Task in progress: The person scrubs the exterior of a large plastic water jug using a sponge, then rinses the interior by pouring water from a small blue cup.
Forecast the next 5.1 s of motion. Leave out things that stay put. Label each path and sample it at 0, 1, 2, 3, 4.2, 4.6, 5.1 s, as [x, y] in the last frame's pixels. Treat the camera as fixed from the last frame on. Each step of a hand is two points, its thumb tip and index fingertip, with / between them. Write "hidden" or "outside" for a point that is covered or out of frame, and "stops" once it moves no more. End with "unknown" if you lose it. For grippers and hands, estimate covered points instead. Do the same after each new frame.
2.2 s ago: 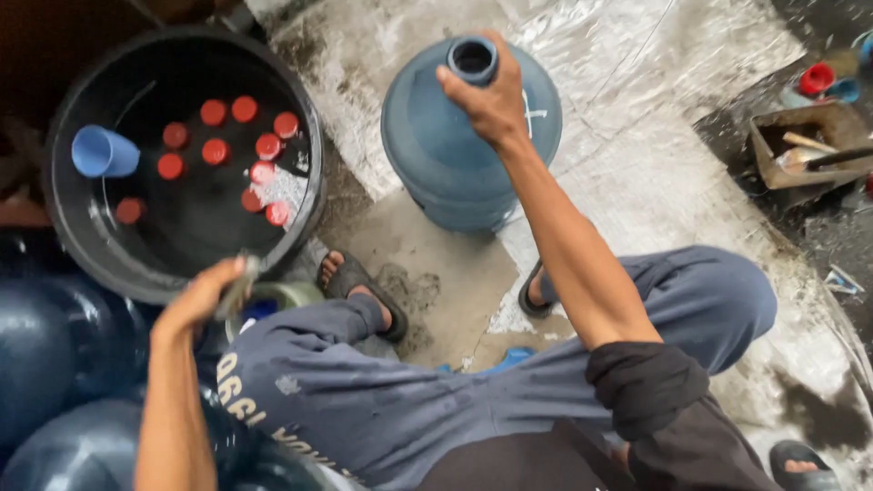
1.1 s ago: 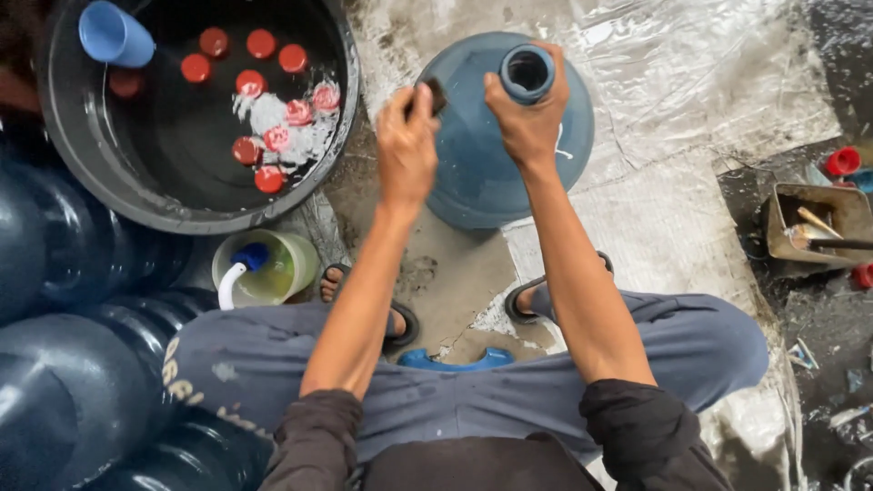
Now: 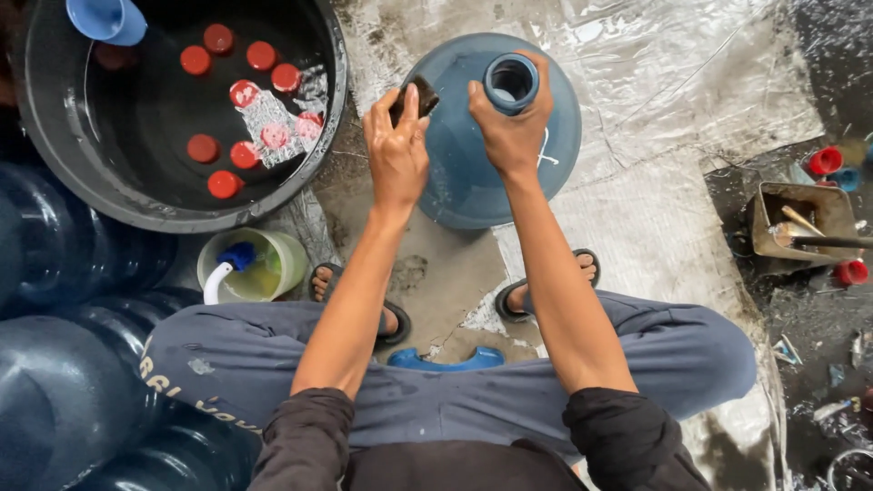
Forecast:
large blue plastic water jug: [490, 131] [493, 131] [491, 133] [494, 132] [485, 139] [484, 136] [487, 151]
dark scouring sponge: [416, 100] [421, 113] [417, 117] [411, 97] [422, 147] [407, 149] [421, 197]
left hand: [415, 121]/[416, 86] [431, 134]/[423, 100] [426, 138]/[417, 103] [410, 122]/[410, 89] [428, 170]/[424, 138] [421, 170]/[401, 143] [434, 217]/[417, 187]
right hand: [473, 82]/[502, 66] [477, 71]/[510, 48] [475, 74]/[507, 53] [479, 76]/[504, 54] [474, 81]/[499, 61] [477, 78]/[501, 58] [484, 104]/[501, 83]

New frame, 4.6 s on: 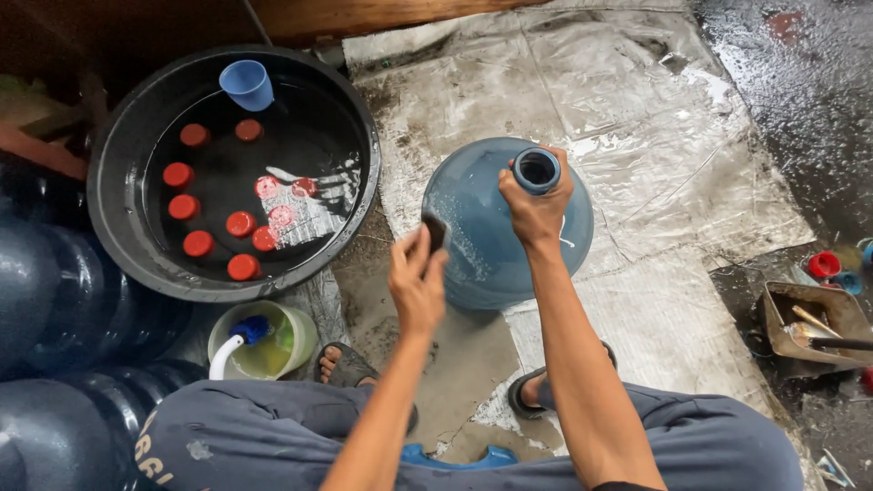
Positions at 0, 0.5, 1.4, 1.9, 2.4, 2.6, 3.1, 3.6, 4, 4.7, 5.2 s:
large blue plastic water jug: [506, 222] [509, 235] [513, 240] [512, 253] [525, 261] [534, 261] [541, 243] [498, 230] [483, 220] [484, 214] [492, 215]
dark scouring sponge: [432, 232] [443, 276] [471, 248] [500, 265] [520, 290] [518, 271] [491, 243] [473, 263] [446, 233] stops
left hand: [444, 252]/[427, 226] [454, 297]/[440, 267] [461, 273]/[470, 245] [483, 295]/[502, 261] [506, 312]/[524, 285] [501, 294]/[519, 266] [462, 277]/[496, 218] [459, 284]/[477, 247] [442, 257]/[445, 215] stops
right hand: [501, 174]/[522, 159] [507, 195]/[523, 178] [503, 220]/[519, 198] [502, 217]/[519, 192] [514, 211]/[535, 191] [524, 202]/[549, 190] [534, 179]/[561, 169] [496, 199]/[513, 176] [487, 182]/[513, 162] stops

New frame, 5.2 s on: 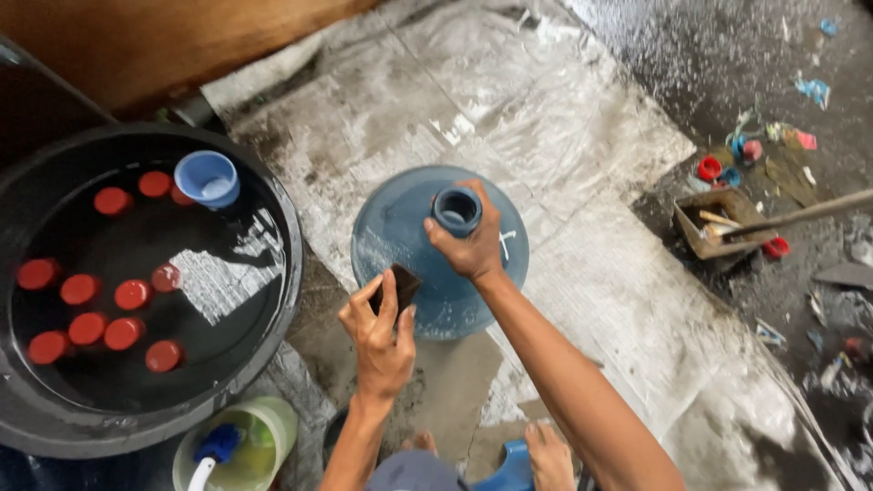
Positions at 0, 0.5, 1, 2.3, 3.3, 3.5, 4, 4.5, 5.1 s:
large blue plastic water jug: [439, 252] [446, 253] [458, 258] [440, 292] [424, 280] stops
dark scouring sponge: [397, 288] [465, 315] [495, 316] hidden hidden hidden hidden hidden hidden
green dish soap pouch: hidden hidden hidden hidden [225, 473] [226, 476] [245, 468] [258, 455] outside
left hand: [408, 307]/[392, 271] [475, 333]/[461, 301] [495, 328]/[494, 305] [260, 443]/[255, 430] [205, 469]/[201, 467] [195, 467]/[200, 454] [246, 447]/[237, 451] [284, 451]/[267, 432] outside/[201, 470]
right hand: [422, 218]/[440, 198] [427, 223]/[443, 203] [430, 228]/[447, 203] [430, 239]/[452, 224] [440, 220]/[459, 200] [437, 229]/[458, 212] [436, 230]/[457, 216] [436, 225]/[457, 211] [432, 232]/[455, 216]

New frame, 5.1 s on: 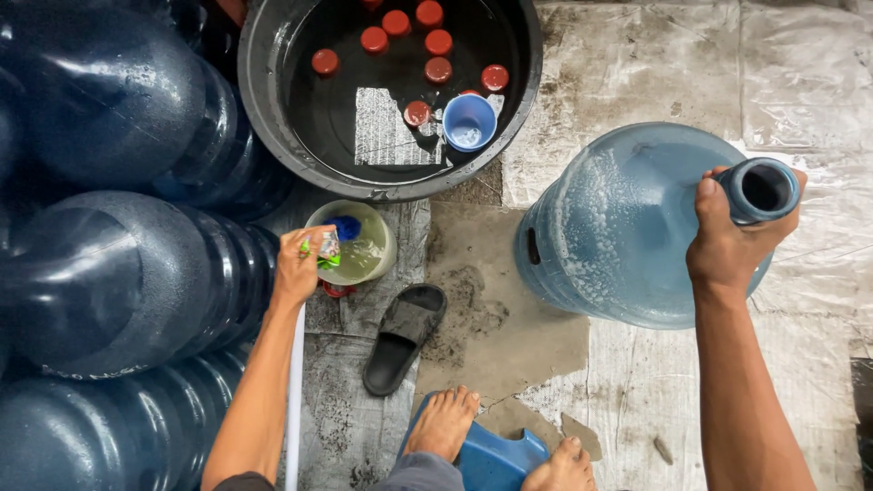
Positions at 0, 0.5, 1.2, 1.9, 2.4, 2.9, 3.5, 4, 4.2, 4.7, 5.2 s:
large blue plastic water jug: [641, 225] [642, 223] [648, 222] [645, 224] [640, 224] [641, 228] [642, 220] [648, 211] [647, 214] [649, 216] [671, 228]
dark scouring sponge: hidden hidden hidden hidden hidden hidden hidden hidden hidden [355, 260] [356, 233]
green dish soap pouch: [323, 248] [323, 291] [327, 283] [324, 283] [334, 288] [330, 297] [332, 310] [334, 323] stops
left hand: [318, 235]/[333, 229] [355, 277]/[344, 265] [349, 276]/[331, 262] [347, 275]/[329, 263] [338, 268]/[333, 269] [315, 288]/[318, 293] [379, 261]/[360, 249] [374, 254]/[356, 246] [376, 248]/[356, 252] [370, 255]/[354, 245] [362, 249]/[353, 242]
right hand: [708, 177]/[750, 179] [709, 177]/[745, 177] [706, 173]/[746, 174] [711, 176]/[753, 178] [714, 177]/[757, 173] [720, 182]/[777, 169] [712, 182]/[752, 183] [717, 171]/[753, 170] [713, 173]/[750, 170] [710, 175]/[747, 172] [706, 184]/[750, 177]

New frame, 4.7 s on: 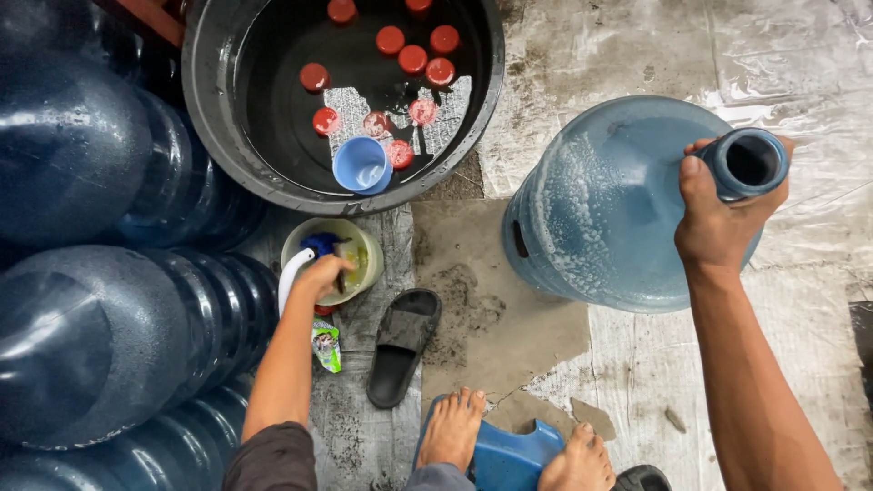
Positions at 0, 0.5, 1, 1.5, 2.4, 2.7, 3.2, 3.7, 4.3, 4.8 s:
large blue plastic water jug: [630, 203] [655, 214] [683, 228] [696, 255] [708, 244] [726, 239] [714, 255] [736, 267] [713, 255] [691, 269]
dark scouring sponge: [341, 274] [336, 249] [727, 300] [680, 141] [435, 293] [423, 328] [685, 211] [678, 147] [694, 285] [665, 161]
left hand: [356, 268]/[338, 258] [345, 265]/[336, 257] [725, 326]/[766, 267] [692, 163]/[687, 108] [439, 304]/[426, 280] [433, 338]/[418, 318] [690, 224]/[710, 160] [703, 169]/[681, 100] [708, 298]/[712, 238] [679, 185]/[673, 133]
right hand: [689, 155]/[727, 146] [686, 164]/[731, 152] [819, 161]/[841, 155] [798, 217]/[829, 210] outside outside [798, 216]/[837, 214] [860, 256]/outside [830, 226]/[845, 217] [768, 237]/[790, 224]

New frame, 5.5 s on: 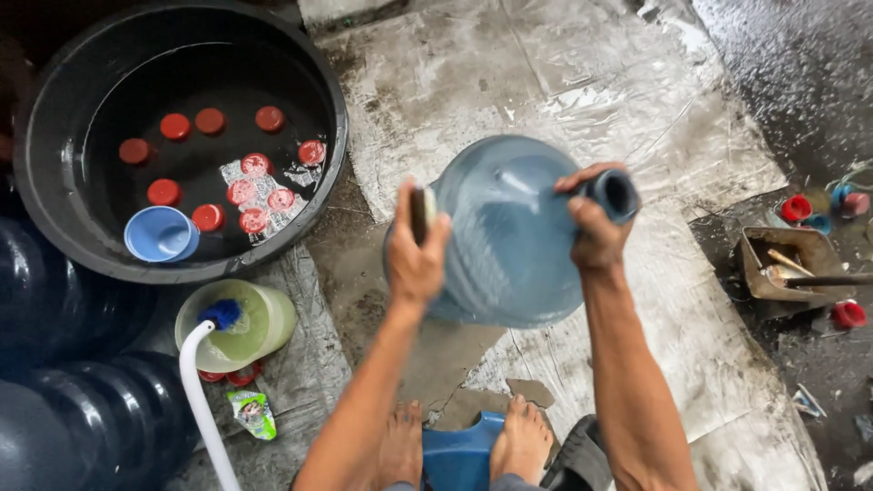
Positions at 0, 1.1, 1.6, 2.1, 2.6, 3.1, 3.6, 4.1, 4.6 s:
large blue plastic water jug: [505, 232] [474, 238] [477, 237] [460, 253] [465, 252] [489, 245] [477, 242] [478, 224] [476, 238]
dark scouring sponge: [423, 213] [516, 252] [429, 196] [449, 181] [484, 241] [483, 261] [420, 198] [414, 197] [436, 270]
left hand: [448, 218]/[412, 182] [532, 272]/[508, 218] [447, 216]/[431, 184] [452, 203]/[453, 168] [485, 262]/[498, 233] [487, 283]/[490, 252] [451, 278]/[435, 248] [424, 219]/[413, 190] [452, 287]/[437, 258]
right hand: [572, 201]/[582, 179] [526, 177]/[545, 166] [493, 193]/[521, 177] [483, 253]/[504, 225] [526, 219]/[550, 202] [590, 214]/[611, 199] [565, 203]/[584, 182] [556, 171]/[580, 158] [568, 167]/[615, 158]

